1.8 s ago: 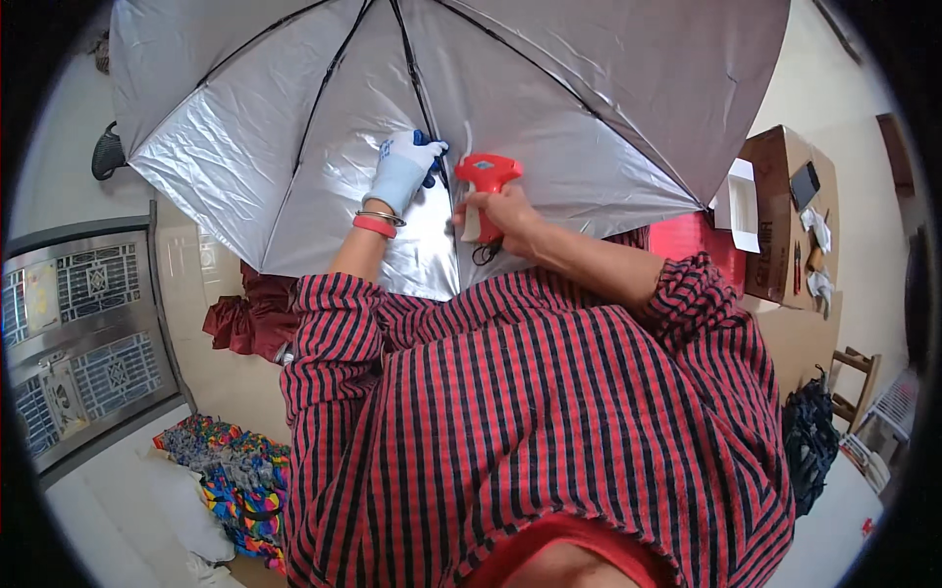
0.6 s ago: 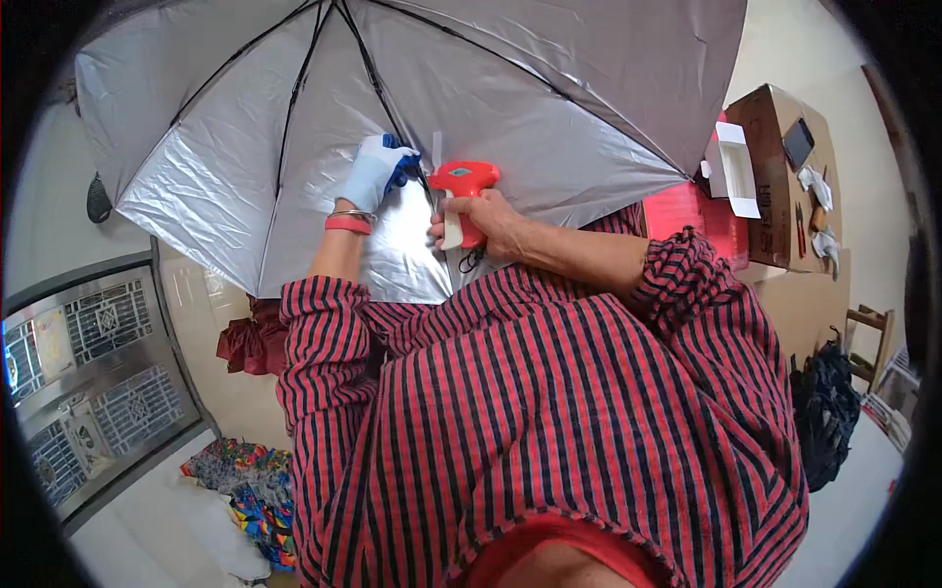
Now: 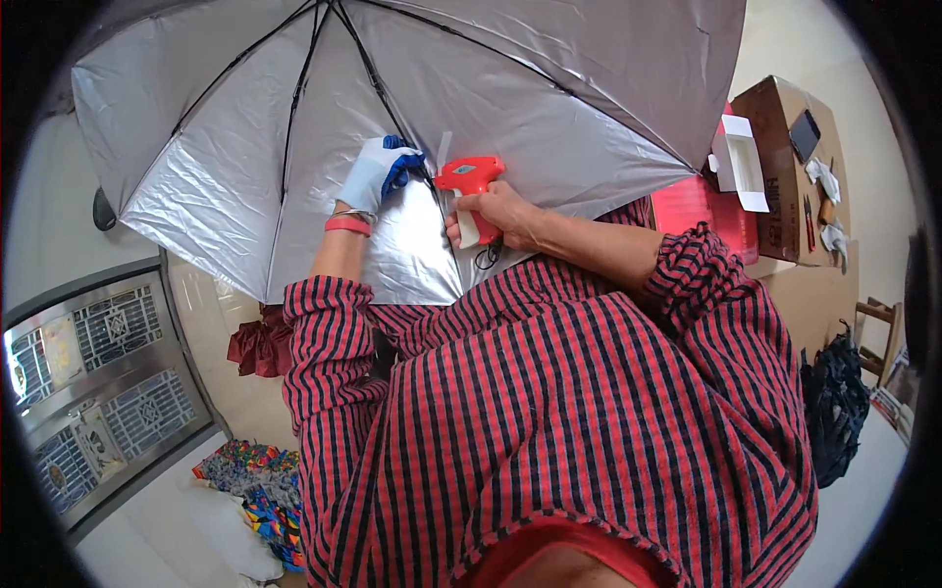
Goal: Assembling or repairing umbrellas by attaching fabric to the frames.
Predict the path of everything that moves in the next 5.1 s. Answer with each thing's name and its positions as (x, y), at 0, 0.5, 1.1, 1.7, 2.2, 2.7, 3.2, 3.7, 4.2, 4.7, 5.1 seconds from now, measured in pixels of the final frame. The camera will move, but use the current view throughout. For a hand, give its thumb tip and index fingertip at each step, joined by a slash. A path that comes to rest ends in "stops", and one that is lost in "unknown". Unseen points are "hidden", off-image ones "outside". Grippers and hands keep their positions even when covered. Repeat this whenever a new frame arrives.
maroon umbrella with silver lining: (386, 103) (384, 101) (355, 84) (373, 71) (371, 69) (370, 71) (368, 64) (374, 61) (391, 109) stops
red tagging gun: (471, 188) (470, 185) (443, 96) (428, 75) (422, 85) (424, 83) (424, 75) (426, 68) (471, 172) (465, 194) (466, 189)
left hand: (418, 154)/(416, 159) (420, 152)/(421, 156) (302, 154)/(265, 157) (390, 93)/(383, 108) (385, 89)/(387, 99) (383, 88)/(383, 102) (384, 89)/(386, 104) (395, 85)/(398, 95) (419, 148)/(415, 158) stops
right hand: (458, 203)/(454, 202) (455, 196)/(454, 200) (425, 111)/(426, 110) (406, 92)/(405, 101) (408, 103)/(407, 106) (412, 100)/(410, 98) (410, 88)/(405, 92) (405, 79)/(412, 83) (452, 191)/(451, 185) (447, 212)/(445, 214) (448, 207)/(447, 205)

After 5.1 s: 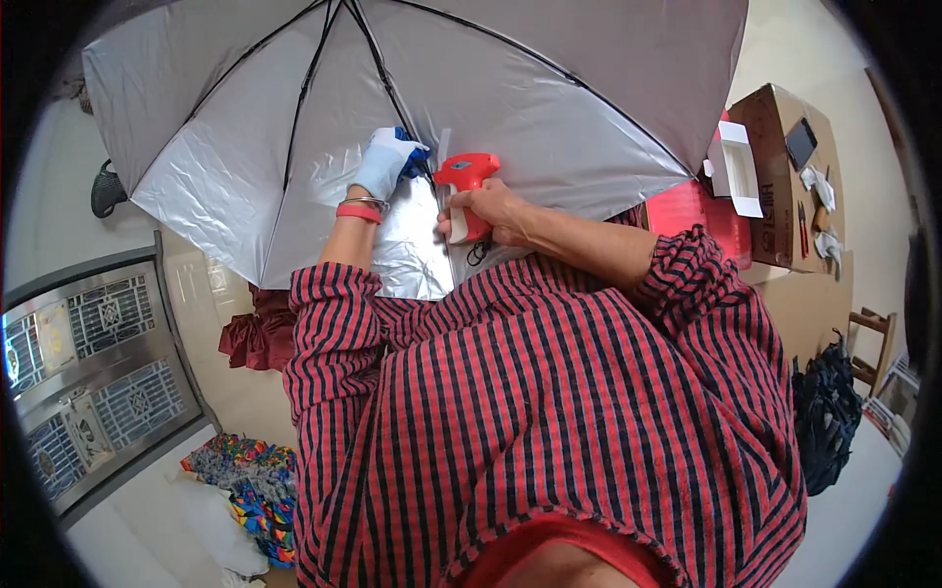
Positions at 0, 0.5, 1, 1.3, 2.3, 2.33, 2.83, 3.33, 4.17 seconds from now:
maroon umbrella with silver lining: (390, 100) (389, 99) (386, 87) (388, 75) outside outside outside (41, 277) hidden
red tagging gun: (467, 184) (471, 180) (467, 179) (469, 176) (683, 229) (683, 231) (681, 221) (665, 213) hidden
left hand: (426, 145)/(420, 150) (425, 149)/(420, 155) (423, 147)/(422, 153) (430, 145)/(424, 155) outside outside (224, 19)/(209, 32) unknown
right hand: (448, 201)/(446, 199) (457, 190)/(451, 193) (454, 184)/(447, 196) (449, 192)/(452, 195) (681, 250)/(696, 234) (682, 250)/(698, 233) (676, 236)/(692, 226) (680, 225)/(686, 212) (389, 203)/(368, 187)

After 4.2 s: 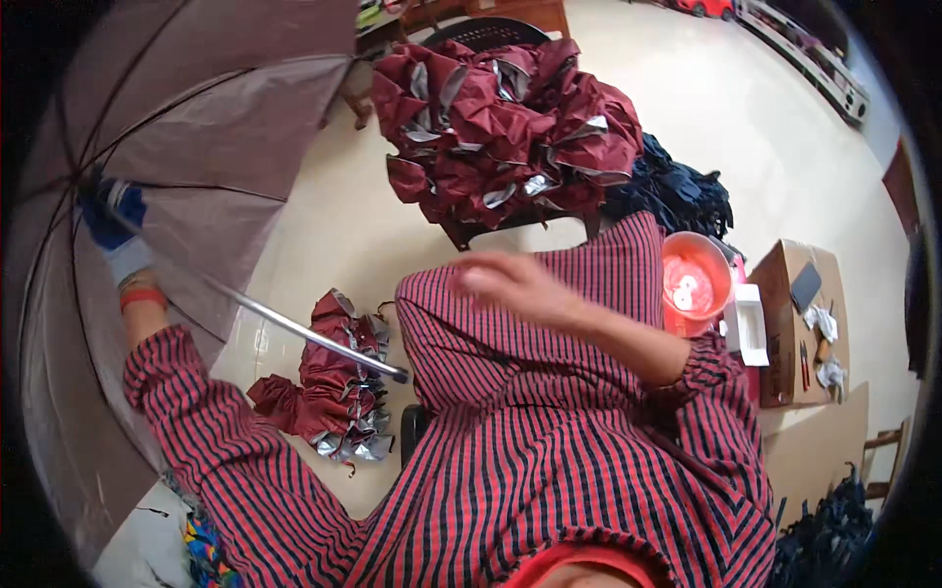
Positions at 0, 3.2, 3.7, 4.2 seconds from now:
maroon umbrella with silver lining: (125, 198) (254, 358) (279, 394) (280, 394)
left hand: (103, 176)/(111, 166) (290, 396)/(274, 392) (323, 367)/(329, 370) (336, 318)/(312, 316)
right hand: (490, 273)/(475, 269) (299, 439)/(269, 404) (307, 420)/(287, 399) (436, 297)/(430, 299)

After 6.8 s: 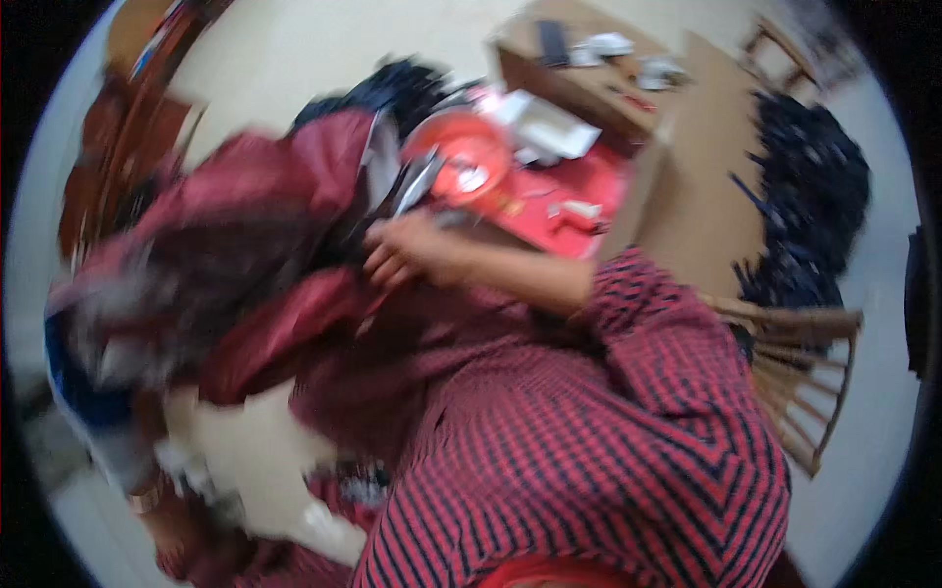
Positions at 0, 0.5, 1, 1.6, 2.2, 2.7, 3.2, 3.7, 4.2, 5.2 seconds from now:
maroon umbrella with silver lining: (243, 257) (205, 328) (196, 331) (264, 537) (203, 532) (184, 579) outside outside (231, 587) outside
left hand: (113, 340)/(72, 292) (101, 398)/(63, 366) (153, 538)/(147, 518) (267, 493)/(265, 458) (220, 522)/(222, 503) (194, 542)/(203, 534) outside (238, 577)/(249, 576) (236, 544)/(244, 544) (235, 572)/(226, 562)
right hand: (394, 247)/(382, 261) (351, 238)/(353, 276) (269, 311)/(284, 336) (289, 484)/(296, 467) (297, 524)/(305, 505) (276, 539)/(275, 530) (312, 552)/(324, 538) (359, 555)/(362, 542) (359, 560)/(365, 540) (334, 534)/(365, 540)

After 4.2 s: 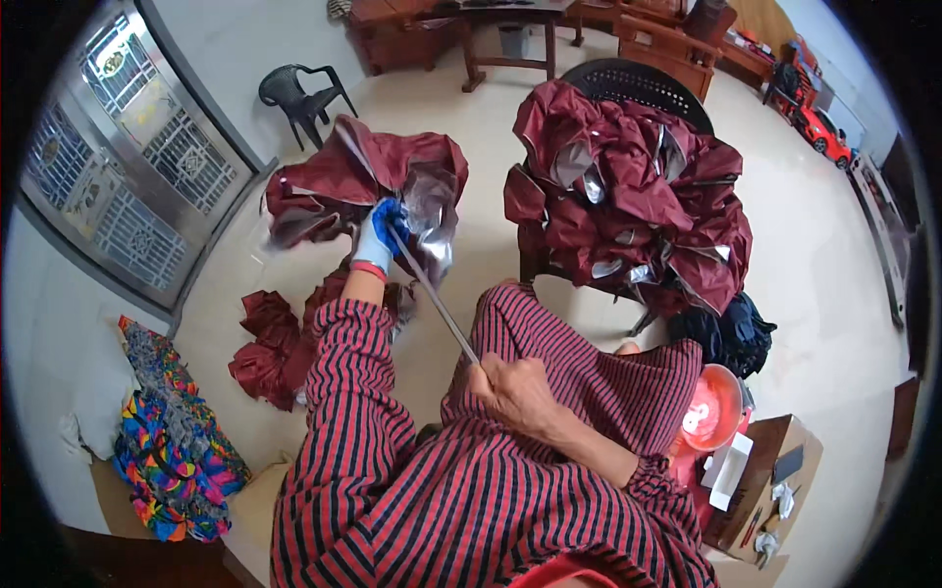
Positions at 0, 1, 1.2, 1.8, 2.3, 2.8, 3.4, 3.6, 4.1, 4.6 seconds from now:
maroon umbrella with silver lining: (375, 191) (352, 212) (364, 195) (349, 104) (394, 187) (408, 181) (392, 230) (404, 177) (433, 167) (420, 168)
left hand: (393, 195)/(396, 205) (380, 194)/(395, 189) (393, 193)/(406, 189) (382, 186)/(392, 187) (394, 176)/(401, 187) (419, 207)/(434, 214) (445, 236)/(454, 249) (449, 204)/(461, 220) (453, 200)/(466, 210) (439, 200)/(439, 227)
right hand: (481, 369)/(497, 375) (528, 360)/(534, 390) (489, 360)/(473, 366) (439, 336)/(448, 349) (451, 320)/(456, 334) (458, 255)/(467, 204) (375, 152)/(369, 140) (391, 151)/(364, 79) (492, 188)/(516, 179) (479, 155)/(482, 167)

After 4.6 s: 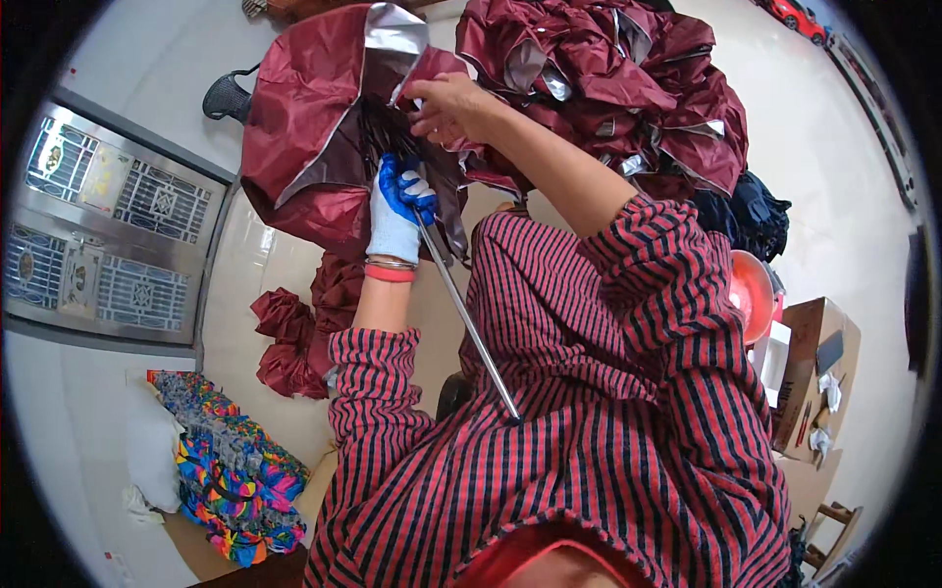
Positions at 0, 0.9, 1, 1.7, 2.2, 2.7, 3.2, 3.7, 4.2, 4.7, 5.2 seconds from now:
maroon umbrella with silver lining: (353, 129) (342, 134) (340, 142) (340, 161) (286, 156) (243, 150) (259, 119) (262, 102) (349, 104) (321, 104) (336, 71)
left hand: (387, 153)/(396, 180) (355, 147)/(354, 175) (356, 144)/(351, 172) (341, 156)/(328, 181) (281, 154)/(291, 156) (243, 146)/(258, 159) (259, 113)/(271, 120) (298, 96)/(315, 97) (376, 137)/(392, 138) (344, 105)/(363, 115) (425, 106)/(421, 106)
right hand: (405, 94)/(417, 104) (402, 135)/(416, 110) (414, 140)/(421, 113) (380, 65)/(386, 54) (377, 266)/(387, 264) (357, 255)/(374, 272) (362, 227)/(372, 247) (391, 179)/(403, 171) outside outside (342, 99)/(322, 18)

